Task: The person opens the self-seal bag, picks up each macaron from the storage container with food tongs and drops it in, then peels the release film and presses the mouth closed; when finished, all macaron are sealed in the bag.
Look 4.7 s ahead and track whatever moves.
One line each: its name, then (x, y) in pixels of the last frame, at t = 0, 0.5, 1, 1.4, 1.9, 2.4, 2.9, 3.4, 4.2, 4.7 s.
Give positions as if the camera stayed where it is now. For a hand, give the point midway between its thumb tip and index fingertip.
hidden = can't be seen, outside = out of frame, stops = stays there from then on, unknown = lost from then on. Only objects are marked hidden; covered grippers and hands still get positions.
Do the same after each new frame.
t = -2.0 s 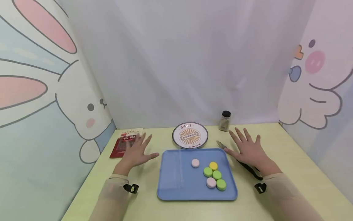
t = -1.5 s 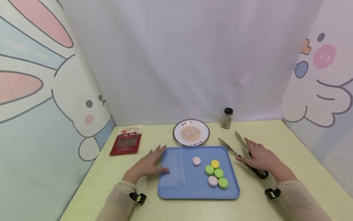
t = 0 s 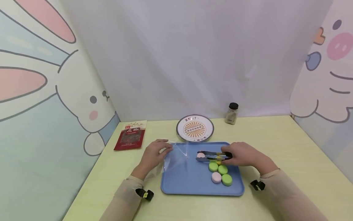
clear self-seal plastic bag: (173, 157) (174, 159) (172, 166) (172, 162) (174, 161) (177, 160) (180, 159) stops
metal tongs with black handles: (215, 156) (203, 153) (187, 156) (178, 150) (182, 154) (187, 150) (220, 144) (239, 155) (235, 154) (236, 153)
pink macaron: (201, 156) (188, 152) hidden hidden hidden hidden hidden hidden hidden hidden
yellow macaron: (219, 161) (219, 161) (219, 161) (219, 161) (219, 161) (219, 161) (219, 161) (219, 161) (217, 151) (219, 150)
left hand: (172, 151) (175, 153) (182, 152) (175, 146) (176, 147) (175, 146) (175, 144) (176, 148) stops
right hand: (227, 163) (214, 160) (196, 161) (186, 157) (181, 155) (192, 152) (226, 151) (245, 161) stops

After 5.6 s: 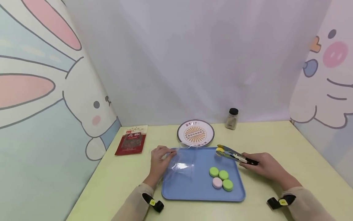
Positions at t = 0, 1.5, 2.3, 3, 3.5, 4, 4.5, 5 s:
metal tongs with black handles: (237, 157) (187, 159) (192, 158) (232, 161) (235, 158) (240, 161) (232, 166) (230, 166)
yellow macaron: (220, 150) hidden (175, 163) stops
green macaron: (223, 175) (223, 175) (223, 175) (223, 175) (223, 175) (223, 177) (222, 181) (223, 182)
right hand: (244, 163) (191, 165) (195, 161) (239, 166) (242, 163) (247, 165) (238, 170) (239, 174)

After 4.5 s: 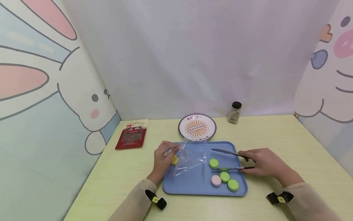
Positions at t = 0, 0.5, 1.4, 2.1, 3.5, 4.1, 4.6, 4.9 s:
metal tongs with black handles: (234, 161) (233, 162) (233, 156) (234, 154) (194, 155) (193, 156) (205, 154) (217, 151)
green macaron: (213, 163) (214, 163) (215, 150) (215, 147) (177, 156) (176, 157) (178, 161) (178, 162)
right hand: (241, 166) (242, 170) (245, 165) (244, 164) (201, 162) (200, 162) (213, 159) (225, 157)

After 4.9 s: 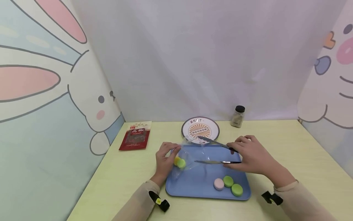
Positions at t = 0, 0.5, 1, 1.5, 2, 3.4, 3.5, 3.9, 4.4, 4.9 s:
metal tongs with black handles: (220, 153) (238, 168) (249, 183) (249, 170) (243, 171) (241, 167) (238, 167) (227, 161) (224, 160) (229, 168)
green macaron: (228, 181) (228, 181) (228, 181) (223, 170) (223, 168) (220, 160) (216, 162) (206, 157) (205, 156) (207, 163)
green macaron: (237, 190) (237, 190) (237, 190) (234, 172) stops
left hand: (180, 149) (180, 149) (181, 149) (181, 149) (181, 150) (182, 152) (184, 153) stops
right hand: (228, 159) (245, 175) (256, 188) (258, 176) (251, 178) (250, 173) (247, 175) (234, 167) (232, 165) (237, 176)

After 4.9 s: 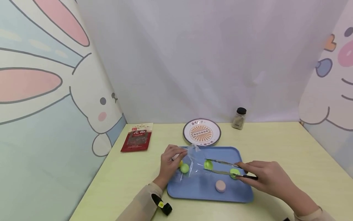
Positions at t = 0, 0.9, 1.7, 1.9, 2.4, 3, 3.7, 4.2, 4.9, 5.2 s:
metal tongs with black handles: (231, 169) (218, 165) (199, 160) (199, 161) (212, 160) (245, 167) (242, 185) stops
green macaron: (208, 165) (199, 164) (184, 161) (185, 162) (190, 166) stops
right hand: (239, 177) (225, 170) (203, 165) (204, 165) (221, 164) (251, 177) (250, 192) (250, 193) (249, 189) (249, 190)

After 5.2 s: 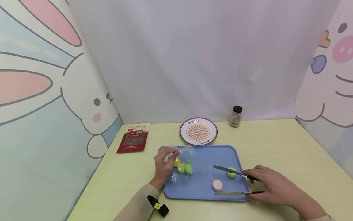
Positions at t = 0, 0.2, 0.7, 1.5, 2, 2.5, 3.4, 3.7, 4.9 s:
metal tongs with black handles: (239, 184) (239, 186) (238, 185) (238, 185) (236, 178) (224, 170) (204, 163) (196, 160) (194, 167)
pink macaron: (217, 185) (217, 185) (217, 185) (218, 181) (215, 172) (204, 165) (188, 161) (181, 160) hidden
left hand: (178, 153) (179, 154) (179, 154) (180, 154) (185, 157) stops
right hand: (246, 189) (247, 191) (246, 191) (251, 195) (247, 189) (234, 180) (214, 172) (206, 169) (202, 173)

